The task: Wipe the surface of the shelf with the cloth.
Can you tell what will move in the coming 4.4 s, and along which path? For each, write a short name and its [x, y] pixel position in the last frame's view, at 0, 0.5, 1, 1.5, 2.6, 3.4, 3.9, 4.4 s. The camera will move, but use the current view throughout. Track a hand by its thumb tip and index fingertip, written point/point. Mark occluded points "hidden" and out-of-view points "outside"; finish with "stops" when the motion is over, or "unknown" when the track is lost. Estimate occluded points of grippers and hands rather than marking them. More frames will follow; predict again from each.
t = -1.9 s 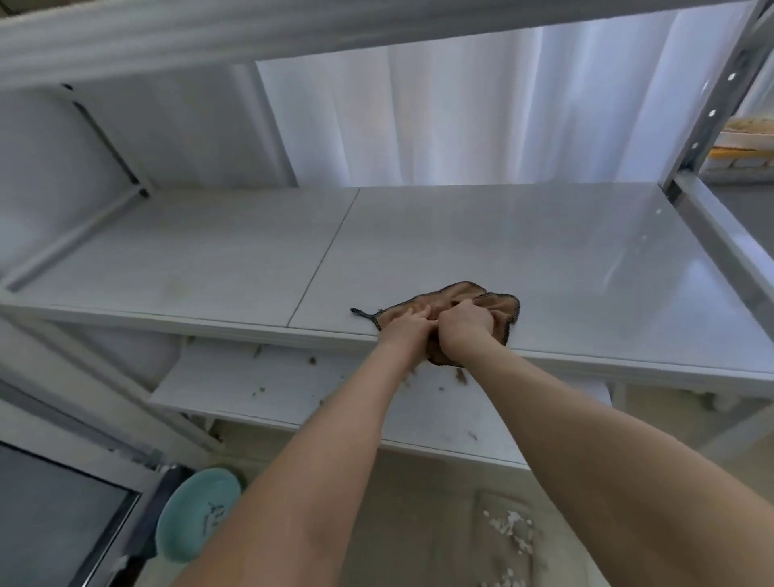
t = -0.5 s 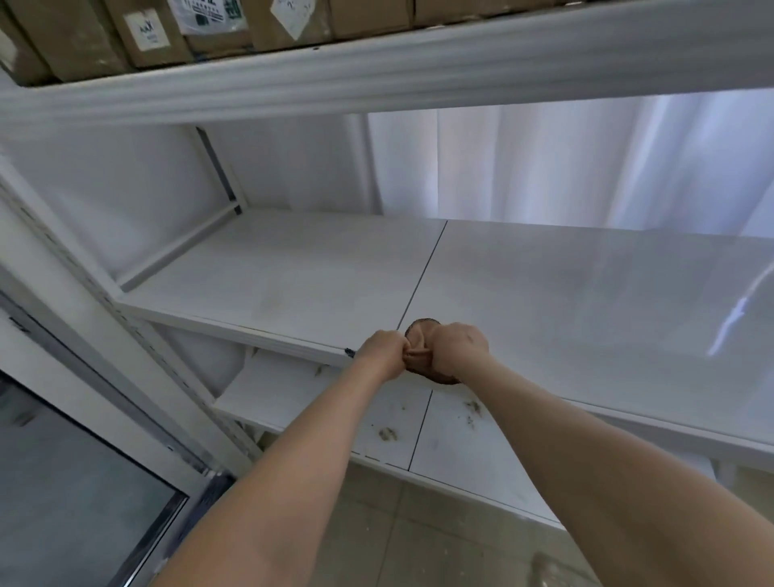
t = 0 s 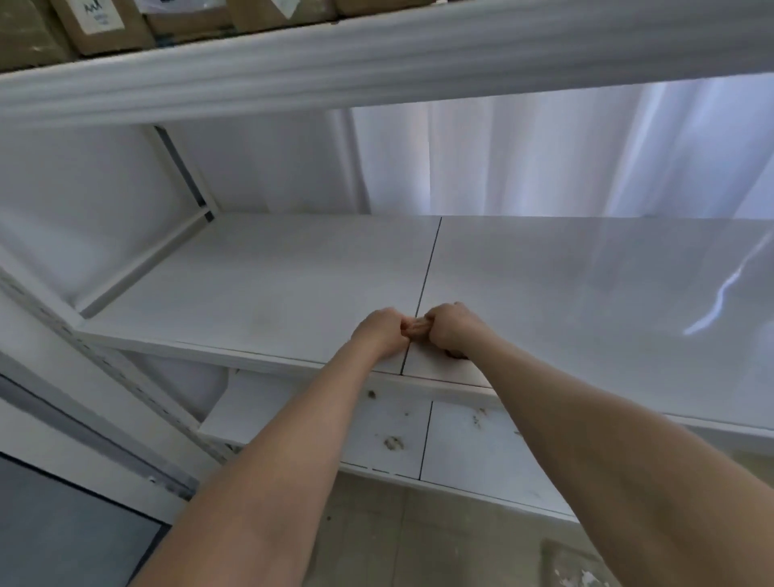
brown cloth with dark trim: [418, 329] [285, 376] [196, 453] [164, 489] [252, 548] [231, 546] [239, 535] [236, 533]
left hand: [404, 337]/[405, 344] [283, 383]/[269, 391] [166, 435]/[175, 431] [139, 478]/[145, 475] [252, 575]/[254, 559] [239, 561]/[236, 552] [233, 527]/[225, 518] [225, 518]/[228, 527]
right hand: [429, 328]/[427, 326] [290, 374]/[295, 379] [220, 434]/[217, 436] [181, 483]/[186, 471] [270, 562]/[261, 552] [221, 538]/[226, 542] [239, 511]/[236, 537] [227, 530]/[235, 530]

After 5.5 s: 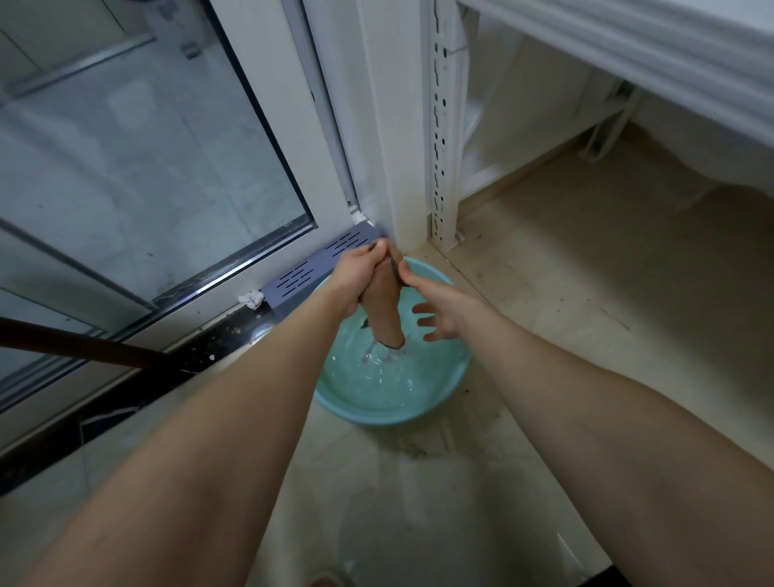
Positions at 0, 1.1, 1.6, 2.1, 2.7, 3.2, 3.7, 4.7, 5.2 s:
brown cloth with dark trim: [383, 300] [380, 332] [401, 314] [386, 344] [381, 335] [397, 327] [405, 320] [410, 334] [412, 329]
left hand: [386, 243]/[397, 257] [367, 370]/[379, 366] [378, 336]/[387, 330] [372, 333]/[372, 328] [377, 352]/[369, 320] [378, 325]/[393, 319] [393, 302]/[389, 299] [397, 303]/[404, 302] [399, 292]/[402, 311]
right hand: [391, 263]/[400, 293] [401, 347]/[415, 345] [403, 287]/[402, 292] [410, 332]/[411, 318] [388, 327]/[387, 329] [416, 308]/[394, 338] [400, 309]/[399, 321] [399, 310]/[406, 331] [407, 312]/[411, 317]

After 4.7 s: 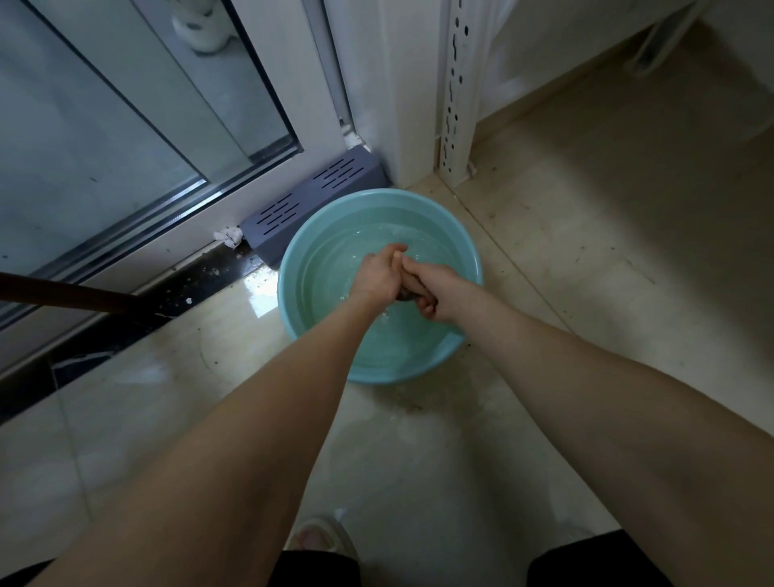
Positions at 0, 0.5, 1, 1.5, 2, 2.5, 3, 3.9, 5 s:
brown cloth with dark trim: [410, 284] [413, 279] [409, 285] [401, 280] [427, 259] [583, 193] hidden hidden hidden
left hand: [397, 248]/[404, 247] [399, 235]/[402, 257] [396, 251]/[407, 265] [399, 245]/[397, 258] [417, 232]/[420, 238] [706, 20]/[618, 112] unknown
right hand: [398, 256]/[406, 280] [408, 259]/[413, 266] [414, 250]/[403, 272] [400, 255]/[388, 273] [435, 248]/[435, 260] [666, 60]/[582, 196] unknown

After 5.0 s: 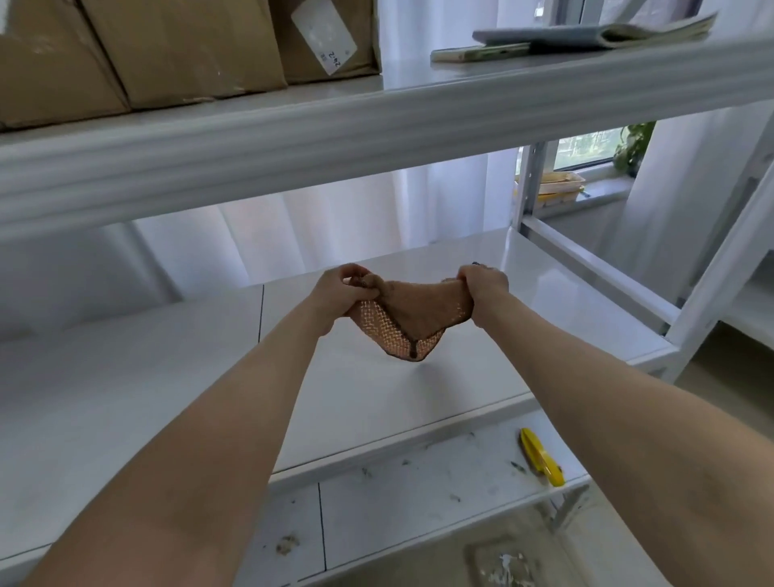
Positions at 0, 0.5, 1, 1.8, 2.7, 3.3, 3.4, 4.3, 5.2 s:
brown cloth with dark trim: [411, 313] [423, 364] [404, 355] [394, 354] [384, 377] [375, 409] [411, 396] [558, 306] [363, 342]
left hand: [378, 294]/[377, 280] [376, 375]/[387, 372] [401, 389]/[399, 357] [403, 384]/[400, 349] [382, 423]/[381, 377] [383, 443]/[379, 393] [422, 432]/[416, 381] [565, 331]/[550, 301] [369, 353]/[347, 340]
right hand: [459, 279]/[461, 275] [447, 331]/[463, 336] [407, 369]/[407, 350] [405, 374]/[401, 345] [398, 381]/[396, 370] [380, 411]/[376, 394] [418, 397]/[414, 382] [573, 309]/[565, 299] [371, 349]/[364, 340]

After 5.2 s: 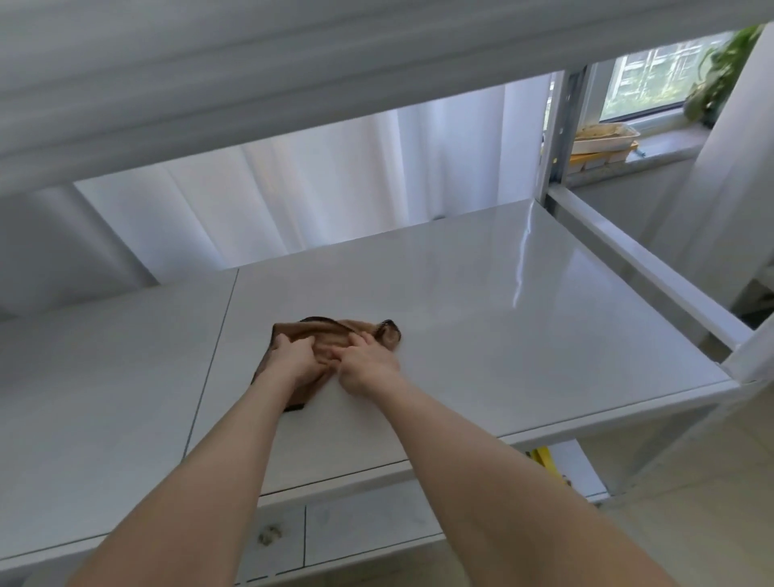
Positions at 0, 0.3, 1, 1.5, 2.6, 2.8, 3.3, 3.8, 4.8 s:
brown cloth with dark trim: [327, 347] [480, 302] [277, 327] [276, 333] [509, 266] [418, 278] [251, 335] [386, 332] [348, 396]
left hand: [331, 362]/[312, 342] [490, 321]/[489, 296] [282, 351]/[262, 322] [282, 350]/[264, 324] [509, 288]/[496, 263] [413, 300]/[402, 276] [249, 356]/[237, 329] [404, 369]/[409, 334] [352, 425]/[350, 394]
right hand: [331, 360]/[328, 345] [484, 311]/[486, 301] [283, 342]/[289, 321] [277, 348]/[283, 339] [516, 280]/[523, 264] [425, 294]/[426, 278] [252, 354]/[261, 340] [414, 334]/[424, 324] [356, 396]/[365, 379]

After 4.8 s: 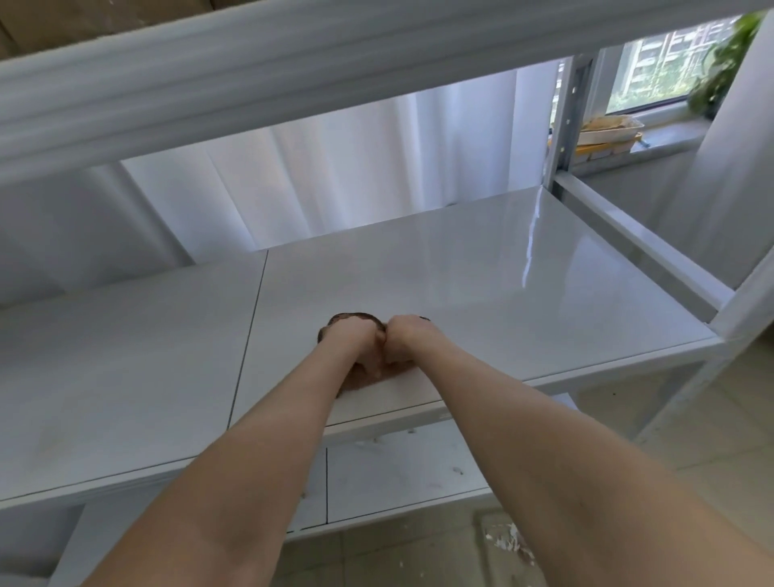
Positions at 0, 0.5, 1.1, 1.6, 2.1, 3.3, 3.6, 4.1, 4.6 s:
brown cloth with dark trim: [376, 352] [495, 312] [394, 289] [327, 254] [466, 224] [448, 240] [546, 252] [583, 291] [559, 334]
left hand: [381, 375]/[377, 352] [495, 335]/[500, 312] [391, 317]/[392, 296] [324, 272]/[316, 259] [457, 249]/[463, 237] [454, 263]/[457, 248] [547, 287]/[546, 275] [592, 321]/[580, 291] [554, 382]/[554, 336]
right hand: [384, 352]/[391, 339] [516, 311]/[531, 296] [395, 302]/[393, 295] [324, 272]/[318, 257] [458, 243]/[470, 230] [463, 262]/[461, 262] [558, 270]/[564, 267] [601, 307]/[606, 295] [570, 360]/[569, 351]

